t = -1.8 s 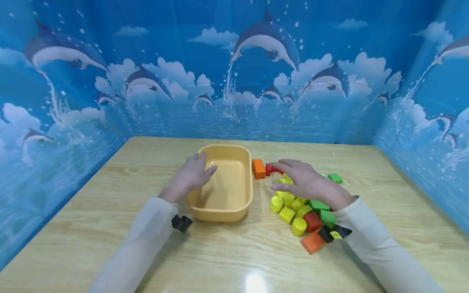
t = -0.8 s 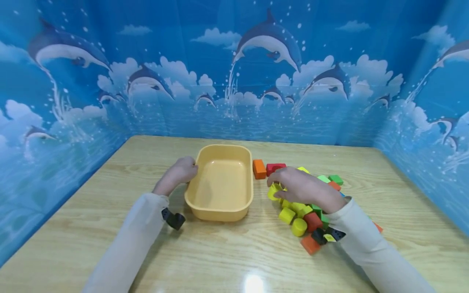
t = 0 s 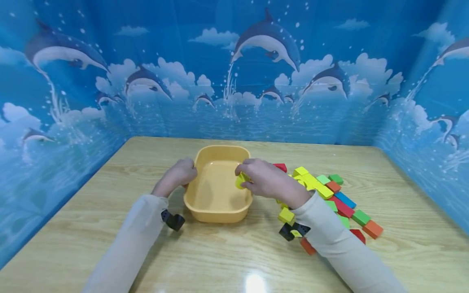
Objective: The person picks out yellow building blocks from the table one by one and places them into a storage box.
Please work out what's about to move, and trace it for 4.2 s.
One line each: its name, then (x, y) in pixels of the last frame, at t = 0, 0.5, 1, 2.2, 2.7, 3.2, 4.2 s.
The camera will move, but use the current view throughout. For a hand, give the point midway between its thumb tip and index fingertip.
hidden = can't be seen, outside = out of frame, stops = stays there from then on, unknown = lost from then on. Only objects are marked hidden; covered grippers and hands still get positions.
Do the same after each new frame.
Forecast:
yellow cylinder block: (242, 181) (233, 201) (233, 203) (235, 207) stops
flat yellow rectangular block: hidden (287, 187) (287, 187) (287, 187) (287, 187) (288, 188) (237, 172)
right hand: (238, 183) (229, 203) (230, 207) (258, 184) (272, 183) (285, 185) (237, 174)

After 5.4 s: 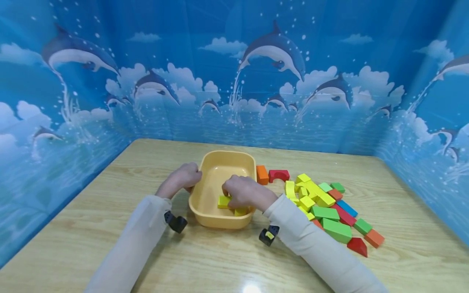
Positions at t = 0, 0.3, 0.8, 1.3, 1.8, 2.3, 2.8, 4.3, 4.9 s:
thick yellow rectangular block: (314, 190) (314, 190) (314, 190) (314, 190) (314, 190) (315, 189) (314, 189) (241, 175) (236, 191)
right hand: (227, 202) (228, 203) (257, 171) (309, 180) (310, 185) (312, 189) (313, 189) (240, 177) (235, 190)

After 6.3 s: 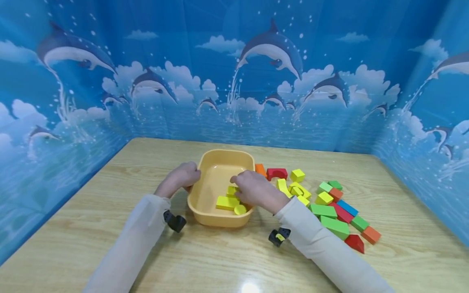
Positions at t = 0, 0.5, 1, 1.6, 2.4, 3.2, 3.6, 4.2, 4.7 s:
yellow arch block: (300, 190) (300, 190) (300, 190) (299, 186) (246, 163) (210, 197) (210, 198) (214, 195) (214, 195)
right hand: (233, 188) (275, 174) (298, 185) (299, 184) (245, 162) (214, 191) (216, 193) (242, 176) (282, 170)

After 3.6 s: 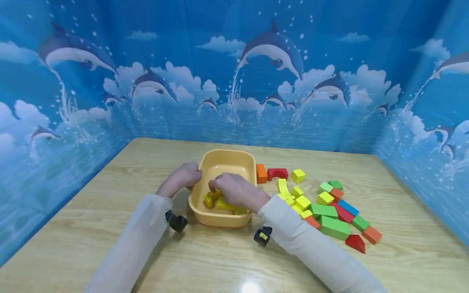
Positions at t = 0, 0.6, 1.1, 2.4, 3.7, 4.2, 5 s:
yellow cube block: (298, 176) (298, 176) hidden (271, 168) (216, 202) (217, 208) (217, 208)
right hand: (217, 193) (242, 177) (283, 171) (267, 164) (208, 202) (219, 194) (279, 214)

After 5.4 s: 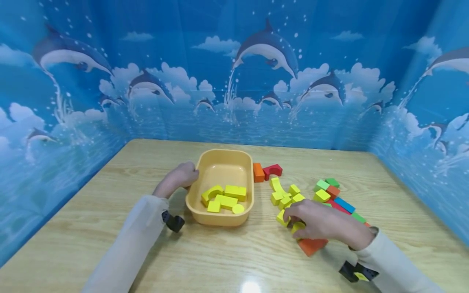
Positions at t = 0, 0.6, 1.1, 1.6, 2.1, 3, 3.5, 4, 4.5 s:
yellow cylinder block: (298, 229) (280, 203) (224, 191) (199, 202) (200, 205) stops
right hand: (289, 234) (273, 208) (219, 195) (195, 207) (198, 208) (254, 182) (305, 188) (309, 193) (312, 196)

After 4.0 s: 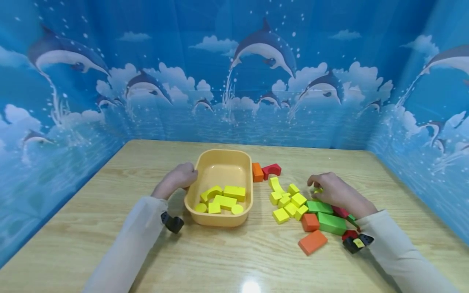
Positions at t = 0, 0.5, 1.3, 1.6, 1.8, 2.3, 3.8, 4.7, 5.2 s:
yellow cube block: (319, 192) (319, 193) (251, 168) (222, 173) (211, 176) (207, 186) stops
yellow arch block: (276, 186) (276, 186) (276, 186) (276, 186) (276, 186) (276, 186) (276, 186) (275, 186) (259, 163)
right hand: (308, 193) (311, 196) (242, 172) (215, 178) (204, 180) (200, 187) (272, 182) (274, 191) (256, 165)

